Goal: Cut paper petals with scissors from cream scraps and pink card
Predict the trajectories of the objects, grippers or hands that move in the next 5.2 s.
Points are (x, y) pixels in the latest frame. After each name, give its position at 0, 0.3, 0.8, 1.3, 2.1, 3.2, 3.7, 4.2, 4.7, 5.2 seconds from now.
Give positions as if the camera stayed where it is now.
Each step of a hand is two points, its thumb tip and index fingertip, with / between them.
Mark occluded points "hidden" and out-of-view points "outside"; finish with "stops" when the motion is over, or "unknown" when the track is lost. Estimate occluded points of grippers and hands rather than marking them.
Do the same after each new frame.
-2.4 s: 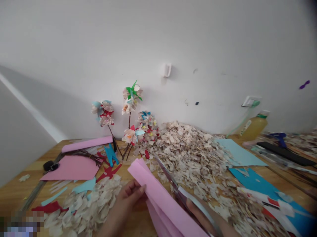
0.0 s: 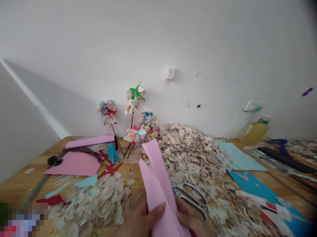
narrow pink paper strip: (163, 183) (164, 184) (159, 183) (155, 187) (141, 197) (149, 181) (150, 180) (147, 182) (141, 188) (121, 172)
wide pink paper sheet: (156, 201) (142, 192) (108, 165) (84, 145) (84, 145) (89, 145) (98, 139) stops
left hand: (162, 205)/(161, 197) (140, 176)/(135, 168) unknown
right hand: (177, 215)/(167, 198) (173, 200)/(172, 196) (172, 201)/(170, 197) (165, 206)/(161, 198) (156, 217)/(161, 225) (161, 208)/(162, 211) (162, 206)/(162, 210) (159, 209)/(160, 213) (156, 217)/(157, 218) (189, 201)/(185, 192)

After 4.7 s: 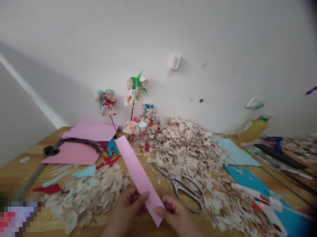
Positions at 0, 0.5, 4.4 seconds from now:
silver scissors: (174, 178) (175, 178) (166, 199)
narrow pink paper strip: (140, 179) (120, 164) (104, 151)
left hand: (150, 192)/(150, 191) (134, 175)/(133, 174) (117, 160)/(118, 158)
right hand: (155, 207)/(156, 208) (187, 192)/(183, 184) (175, 215)/(172, 209)

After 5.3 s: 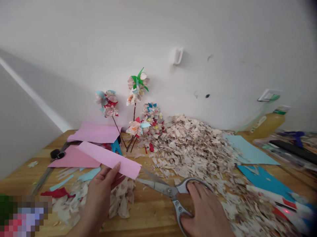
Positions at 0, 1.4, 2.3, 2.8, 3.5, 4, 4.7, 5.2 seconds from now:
narrow pink paper strip: (109, 159) (124, 181) (124, 181) (131, 179) (126, 181) (135, 189) (136, 188) (140, 184)
left hand: (120, 164)/(120, 165) (146, 188)/(143, 186) (145, 189)/(143, 186) (133, 179)/(133, 175) (136, 181)/(134, 179) (144, 189)/(141, 189) (143, 188)/(141, 188) (130, 177)/(130, 175)
right hand: (188, 207)/(184, 189) (188, 205)/(184, 194) (189, 204)/(184, 198) (191, 200)/(186, 197) (183, 201)/(184, 190) (188, 204)/(184, 192) (191, 203)/(184, 196) (194, 200)/(187, 195)

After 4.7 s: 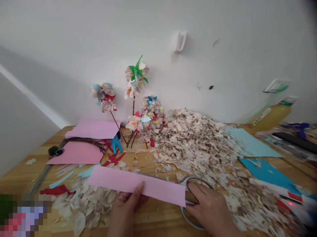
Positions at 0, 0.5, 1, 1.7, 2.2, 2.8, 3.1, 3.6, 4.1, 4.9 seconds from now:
narrow pink paper strip: (137, 184) (141, 180) (149, 186) (152, 186) (154, 190) (157, 190) (165, 195) (166, 196) (169, 196) (183, 196)
left hand: (144, 184)/(142, 184) (130, 174)/(131, 171) (140, 180)/(139, 179) (142, 182)/(140, 183) (143, 181)/(144, 183) (145, 185)/(145, 185) (151, 191)/(151, 191) (150, 191)/(151, 192) (140, 183)/(141, 182) (146, 186)/(145, 185)
right hand: (193, 197)/(187, 191) (196, 195)/(189, 190) (190, 196)/(186, 184) (189, 196)/(185, 188) (193, 194)/(188, 190) (189, 203)/(186, 183) (180, 197)/(183, 192) (184, 200)/(184, 194) (186, 195)/(190, 197) (181, 193)/(185, 191)

